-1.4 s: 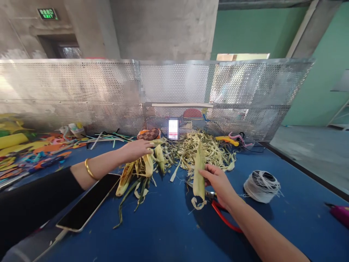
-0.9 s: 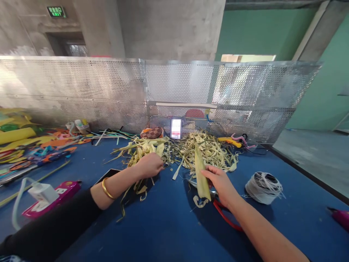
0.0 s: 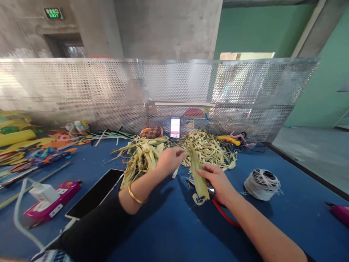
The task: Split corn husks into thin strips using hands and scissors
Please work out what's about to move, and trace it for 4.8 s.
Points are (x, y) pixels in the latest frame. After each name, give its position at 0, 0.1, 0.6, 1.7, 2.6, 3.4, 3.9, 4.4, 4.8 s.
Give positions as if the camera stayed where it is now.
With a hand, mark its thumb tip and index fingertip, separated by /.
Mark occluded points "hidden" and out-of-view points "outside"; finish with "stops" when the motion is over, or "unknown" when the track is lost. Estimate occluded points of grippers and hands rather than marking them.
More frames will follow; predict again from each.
red and yellow scissors: (216, 202) (216, 202) (216, 202) (215, 197) (216, 181) (199, 175) (201, 174) (203, 175) (207, 173)
pale green corn husk with curled tip: (198, 173) (197, 174) (187, 181) (170, 160) (168, 157) (176, 159) stops
left hand: (184, 155)/(183, 155) (195, 163)/(194, 167) (193, 172)/(190, 172) (170, 157)/(169, 158) (168, 157)/(166, 157) (172, 163)/(170, 163) unknown
right hand: (195, 170)/(197, 173) (194, 171)/(195, 173) (191, 170)/(195, 177) (224, 197)/(213, 185) (213, 182)/(213, 183) (199, 166)/(196, 174) (198, 167)/(198, 177) (198, 167)/(202, 178) (203, 164)/(200, 173)

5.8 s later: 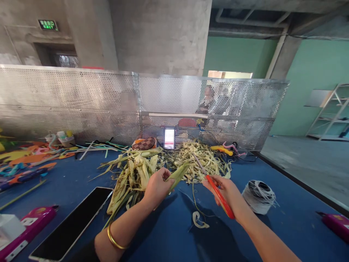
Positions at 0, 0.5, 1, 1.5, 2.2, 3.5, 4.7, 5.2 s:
red and yellow scissors: (214, 187) (212, 200) (212, 212) stops
pale green corn husk with curled tip: (177, 176) (181, 189) (194, 201) (197, 194) (205, 190) (188, 181) (172, 178) (191, 191)
broad tapered corn husk: hidden hidden hidden (187, 188) (176, 189) (174, 177) stops
left hand: (173, 179)/(171, 179) (183, 184)/(177, 183) (196, 197)/(188, 195) (192, 194)/(188, 193) (185, 183)/(185, 182) (189, 190)/(186, 195) (180, 183)/(176, 188) (199, 198)/(191, 200)
right hand: (201, 183)/(204, 184) (211, 190)/(211, 190) (194, 192)/(196, 193) (198, 187)/(207, 190) (205, 176)/(212, 185) (192, 191)/(201, 196) (258, 158)/(258, 160) (199, 189)/(190, 181)

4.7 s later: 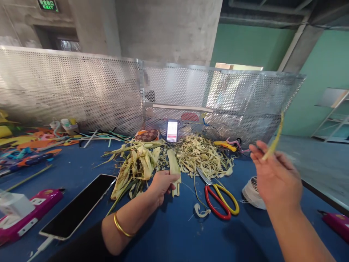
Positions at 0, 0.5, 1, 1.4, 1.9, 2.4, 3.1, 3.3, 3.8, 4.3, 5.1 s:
pale green corn husk with curled tip: (174, 170) (193, 183) (203, 195) (193, 212) (196, 216) (196, 219) (197, 216) (193, 213) (188, 206) (189, 199) (206, 196)
left hand: (182, 175)/(178, 179) (202, 189)/(192, 192) (196, 176)/(195, 173) (197, 182)/(196, 186) (196, 182)/(198, 190) (197, 184)/(197, 193) (204, 185)/(199, 192) (200, 181)/(195, 195) (194, 179)/(192, 191) (192, 177)/(189, 189) (188, 177)/(188, 184)
right hand: (266, 154)/(265, 156) (201, 181)/(192, 174) (196, 182)/(197, 187) (195, 184)/(195, 182) (196, 183)/(198, 186) (198, 184)/(201, 191) (202, 180)/(202, 186) (203, 181)/(203, 186) (194, 183)/(203, 192) (192, 187)/(196, 194) (208, 194)/(203, 191)

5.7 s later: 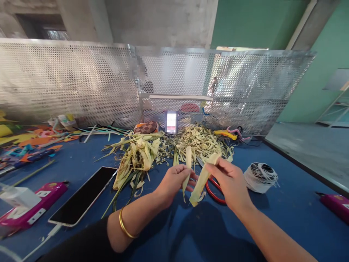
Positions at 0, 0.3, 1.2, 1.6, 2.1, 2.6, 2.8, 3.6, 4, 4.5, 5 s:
red and yellow scissors: (215, 184) (215, 184) (215, 184) (215, 184) (215, 184) (215, 184) (215, 184) (215, 184) (215, 184) (212, 172) (211, 173)
pale green corn husk with curled tip: (202, 180) (193, 180) (190, 165) (179, 170) (182, 176) (186, 167) (186, 166) (188, 155) (183, 155) (182, 156) (177, 149)
broad tapered corn husk: (176, 158) (176, 158) (176, 158) (175, 165) (175, 172) (198, 168) (189, 182) (189, 182) (185, 177) (183, 177) (175, 172)
left hand: (193, 169)/(194, 175) (196, 174)/(198, 178) (183, 154)/(178, 165) (191, 165)/(194, 169) (170, 172)/(174, 175) (190, 172)/(192, 172) (196, 173)/(194, 174) (203, 172)/(193, 169) (198, 168)/(187, 168) (198, 168)/(195, 169) (192, 159)/(187, 160)
right hand: (207, 164)/(210, 171) (196, 170)/(204, 178) (205, 166)/(203, 170) (190, 174)/(188, 178) (193, 176)/(190, 177) (196, 172)/(192, 167) (201, 168)/(199, 168) (198, 169)/(201, 174) (197, 166)/(200, 172) (209, 171)/(209, 170) (217, 179)/(211, 166)

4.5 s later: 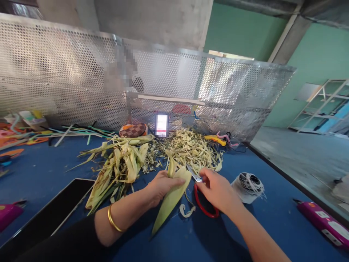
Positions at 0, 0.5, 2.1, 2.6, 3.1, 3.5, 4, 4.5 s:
red and yellow scissors: (204, 191) (203, 188) (208, 191) (205, 193) (208, 184) (214, 189) stops
pale green corn husk with curled tip: (172, 167) (166, 158) hidden (165, 159) (166, 158) (170, 163) (163, 192) (163, 190)
broad tapered corn husk: (172, 197) (165, 191) hidden (156, 189) (162, 192) (183, 202) (199, 198) (192, 208)
left hand: (188, 182)/(185, 182) (182, 171)/(177, 171) unknown
right hand: (200, 183)/(200, 181) (208, 191)/(201, 175) (195, 197)/(192, 194) (195, 205)/(188, 186) (204, 184)/(201, 175) (200, 176)/(195, 174) (195, 168)/(200, 174) (189, 176)/(194, 183)

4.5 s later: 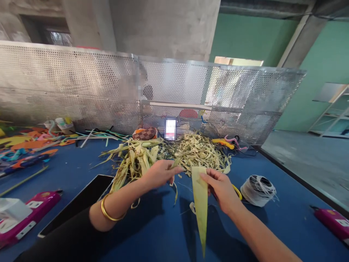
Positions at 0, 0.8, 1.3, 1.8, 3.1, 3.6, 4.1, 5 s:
broad tapered corn husk: (201, 202) (193, 204) (187, 208) (187, 208) (189, 211) (190, 212) stops
left hand: (185, 170)/(180, 177) (198, 181)/(193, 179) (200, 185)/(197, 187) (201, 185)/(199, 187) (197, 181)/(194, 185) stops
right hand: (198, 174)/(203, 181) (197, 178)/(202, 184) (196, 177)/(199, 185) (197, 178)/(196, 182) (194, 183)/(197, 184) (196, 180)/(197, 184) stops

